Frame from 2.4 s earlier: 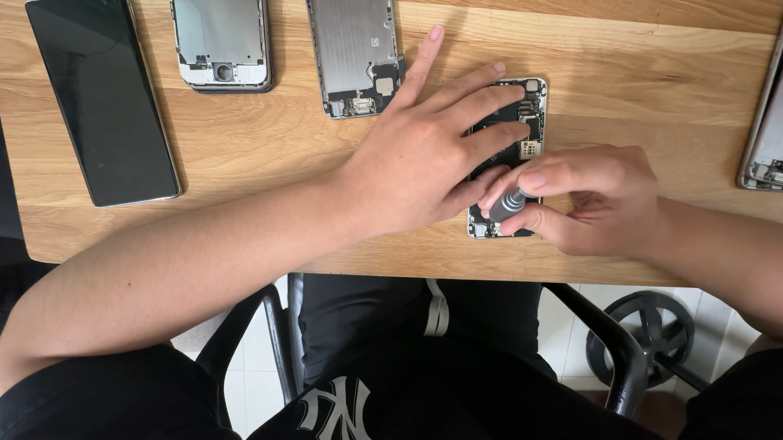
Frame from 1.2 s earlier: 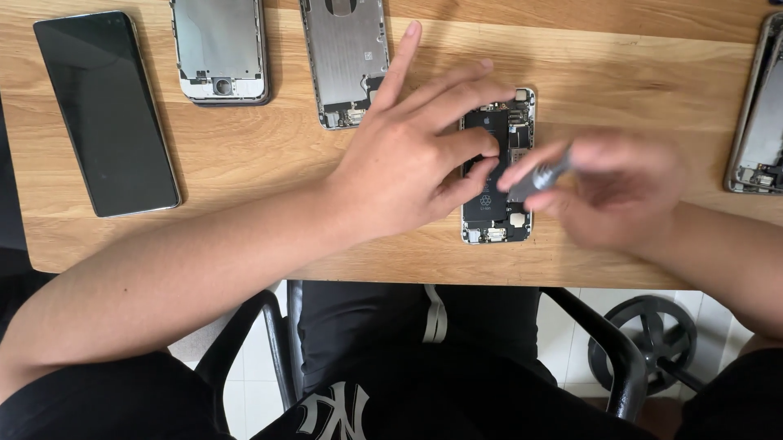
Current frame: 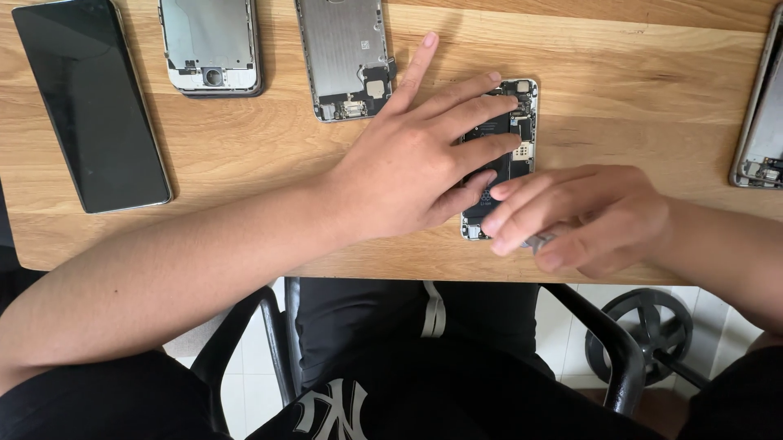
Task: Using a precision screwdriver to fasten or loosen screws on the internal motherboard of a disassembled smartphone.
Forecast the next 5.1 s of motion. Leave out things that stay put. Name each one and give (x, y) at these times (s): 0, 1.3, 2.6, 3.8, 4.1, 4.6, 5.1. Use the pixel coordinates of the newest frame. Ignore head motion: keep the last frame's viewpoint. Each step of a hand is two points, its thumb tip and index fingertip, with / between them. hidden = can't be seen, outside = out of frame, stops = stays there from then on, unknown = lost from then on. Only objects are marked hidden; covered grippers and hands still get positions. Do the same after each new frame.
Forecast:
gray precision screwdriver: (536, 242) (528, 222) (520, 202) (504, 208) (490, 210) (488, 224) (498, 227)
left hand: (497, 173)/(516, 146) (497, 173)/(517, 143) (500, 175)/(518, 143) (496, 145)/(492, 145) (497, 156)/(516, 129) (499, 157)/(510, 132) (508, 176)/(522, 134)
right hand: (541, 274)/(535, 265) (548, 207)/(539, 227) (528, 204)/(538, 192) (501, 205)/(514, 201) (502, 198)/(499, 204) (485, 236)/(473, 217) (487, 274)/(512, 236)

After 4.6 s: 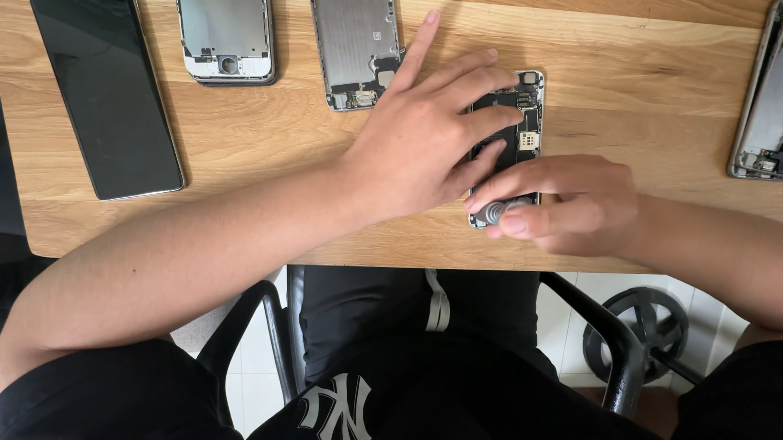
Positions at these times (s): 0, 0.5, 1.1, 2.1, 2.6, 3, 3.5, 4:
gray precision screwdriver: (495, 213) (508, 211) (501, 215) (506, 209) (512, 189) (582, 95) (588, 112) (527, 211)
left hand: (507, 146)/(518, 122) (515, 165)/(530, 124) (510, 160)/(525, 123) (517, 156)/(523, 120) (507, 160)/(518, 127) (513, 159)/(526, 132) (520, 153)/(516, 144) (509, 168)/(527, 138)
right hand: (492, 225)/(481, 205) (496, 260)/(523, 218) (501, 258)/(514, 230) (503, 257)/(523, 220) (511, 197)/(526, 176) (555, 127)/(640, 45) (553, 133)/(657, 69) (516, 230)/(533, 218)

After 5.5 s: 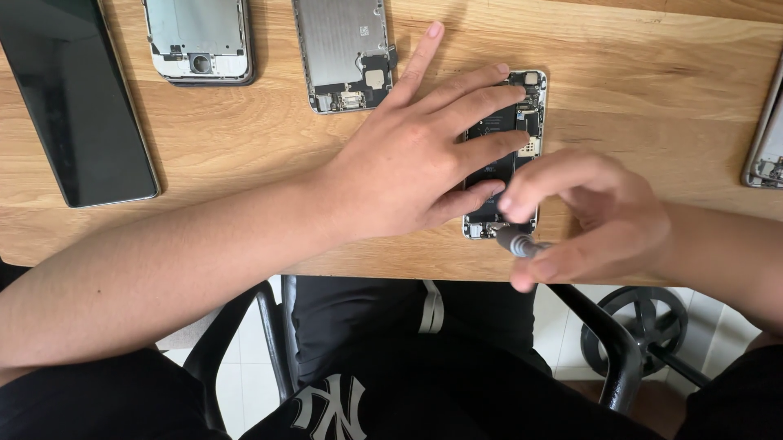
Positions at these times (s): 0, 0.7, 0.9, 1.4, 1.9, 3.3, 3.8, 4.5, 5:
gray precision screwdriver: (522, 246) (525, 237) (523, 236) (512, 228) (609, 98) (536, 227) (538, 239) (567, 249) (544, 235)
right hand: (514, 287)/(526, 269) (509, 278)/(536, 258) (536, 252)/(540, 255) (505, 234)/(516, 237) (567, 130)/(694, 33) (519, 250)/(538, 245) (544, 268)/(512, 237) (573, 279)/(572, 268) (546, 285)/(561, 254)

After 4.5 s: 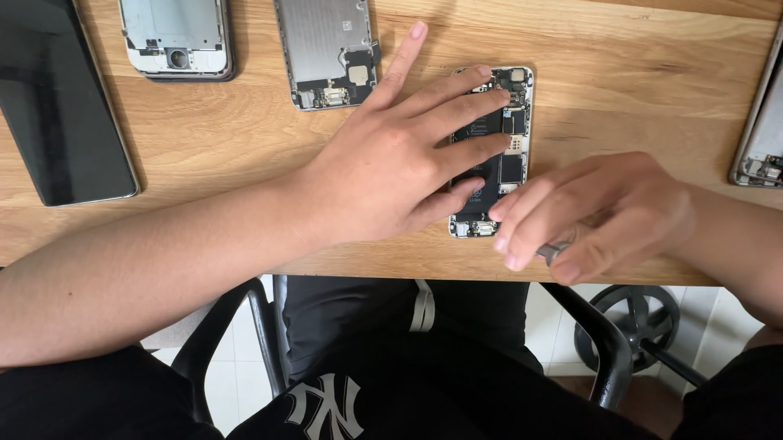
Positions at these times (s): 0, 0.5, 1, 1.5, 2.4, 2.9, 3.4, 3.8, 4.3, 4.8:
gray precision screwdriver: (549, 252) (527, 237) (518, 233) (522, 228) (554, 142) (510, 212) stops
left hand: (483, 180)/(506, 145) (486, 180)/(507, 146) (487, 182)/(509, 147) (484, 182)/(511, 146) (488, 192)/(508, 171) (479, 182)/(482, 174) (477, 184)/(487, 177) (477, 182)/(484, 174) stops
right hand: (555, 282)/(552, 272) (530, 287)/(542, 257) (546, 213)/(538, 235) (516, 250)/(542, 242) (527, 179)/(607, 95) (505, 235)/(514, 201) (511, 226)/(514, 194) (506, 235)/(517, 188) (504, 238)/(518, 188) (505, 235)/(518, 198)

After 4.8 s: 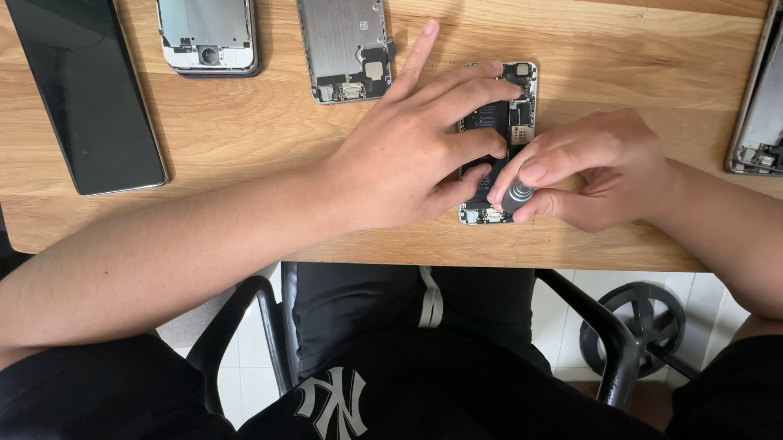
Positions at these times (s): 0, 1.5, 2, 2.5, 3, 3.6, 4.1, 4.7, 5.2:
gray precision screwdriver: (520, 193) (571, 145) (513, 210) (512, 220) (521, 226) (516, 228) (514, 223) (559, 132) (615, 79)
left hand: (490, 167)/(490, 159) (507, 155)/(499, 147) (497, 157)/(518, 122) (497, 158)/(513, 125) (499, 164)/(515, 134) (481, 151)/(498, 138) (498, 141)/(501, 135) (499, 142)/(505, 143) (518, 154)/(519, 143)
right hand: (513, 217)/(526, 178) (559, 183)/(519, 157) (510, 212)/(524, 215) (500, 245)/(510, 233) (515, 277)/(538, 242) (533, 246)/(533, 243) (516, 206)/(533, 239) (537, 154)/(609, 92) (571, 95)/(702, 33)

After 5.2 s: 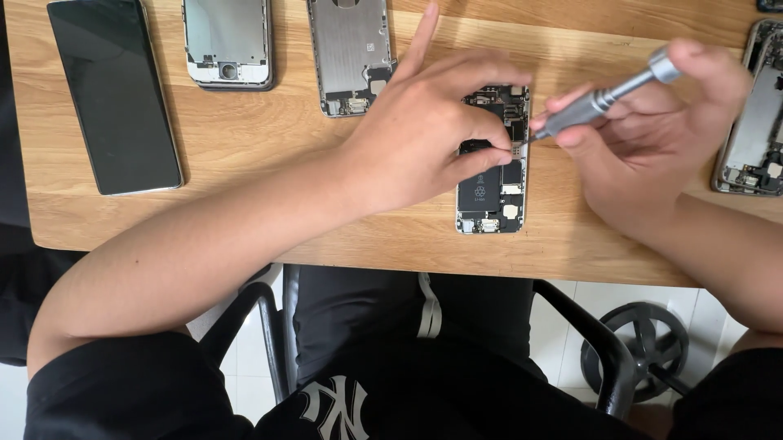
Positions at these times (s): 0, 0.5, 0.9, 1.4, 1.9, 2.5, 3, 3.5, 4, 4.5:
gray precision screwdriver: (596, 103) (519, 224) (514, 226) (523, 236) (523, 227) (512, 226) (505, 224) (575, 114) (591, 108) (544, 181)
left hand: (509, 168)/(510, 158) (491, 162)/(498, 152) (496, 172)/(507, 151) (496, 174)/(508, 153) (498, 172)/(505, 153) (498, 173)/(504, 156) (495, 171)/(506, 154) (496, 183)/(522, 156) (508, 169)/(513, 155) (486, 144)/(482, 150)
right hand: (558, 116)/(668, 65) (513, 236)/(526, 232) (502, 244)/(521, 237) (537, 263)/(532, 262) (524, 214)/(531, 238) (527, 229)/(527, 237) (503, 238)/(509, 233) (542, 147)/(633, 75) (551, 129)/(664, 77) (527, 209)/(582, 155)

